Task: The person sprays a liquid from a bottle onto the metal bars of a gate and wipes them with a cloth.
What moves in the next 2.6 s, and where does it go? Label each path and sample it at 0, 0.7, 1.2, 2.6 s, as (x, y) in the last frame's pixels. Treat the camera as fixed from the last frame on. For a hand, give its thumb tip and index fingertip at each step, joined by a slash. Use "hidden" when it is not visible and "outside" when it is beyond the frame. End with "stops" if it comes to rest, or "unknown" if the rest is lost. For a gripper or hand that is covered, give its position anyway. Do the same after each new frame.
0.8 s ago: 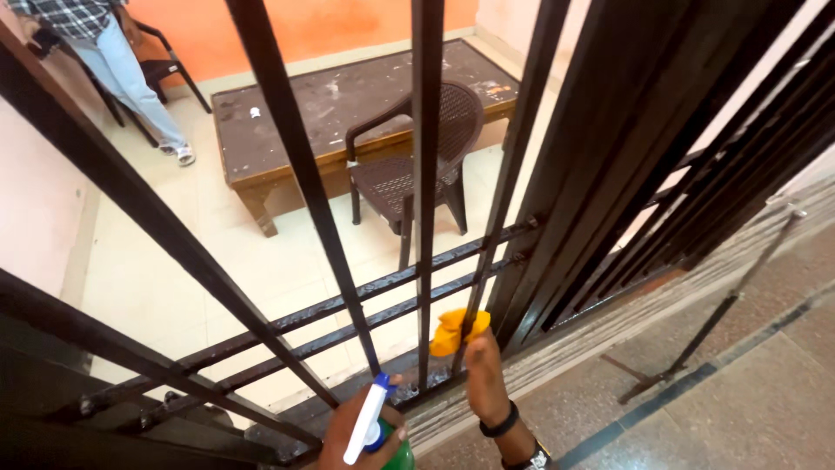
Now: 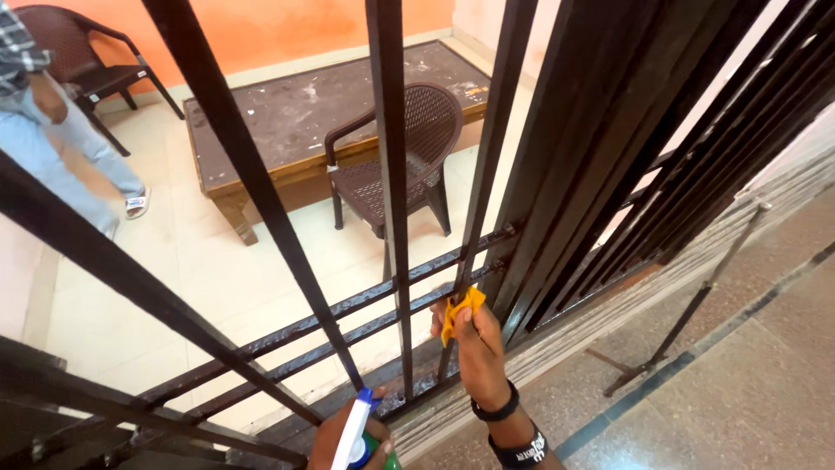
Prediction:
yellow cloth: (461, 312) (460, 311) (453, 330) (464, 336)
right hand: (468, 311)/(441, 307) (473, 307)/(448, 313) (464, 329)/(442, 327) (463, 344)/(457, 318)

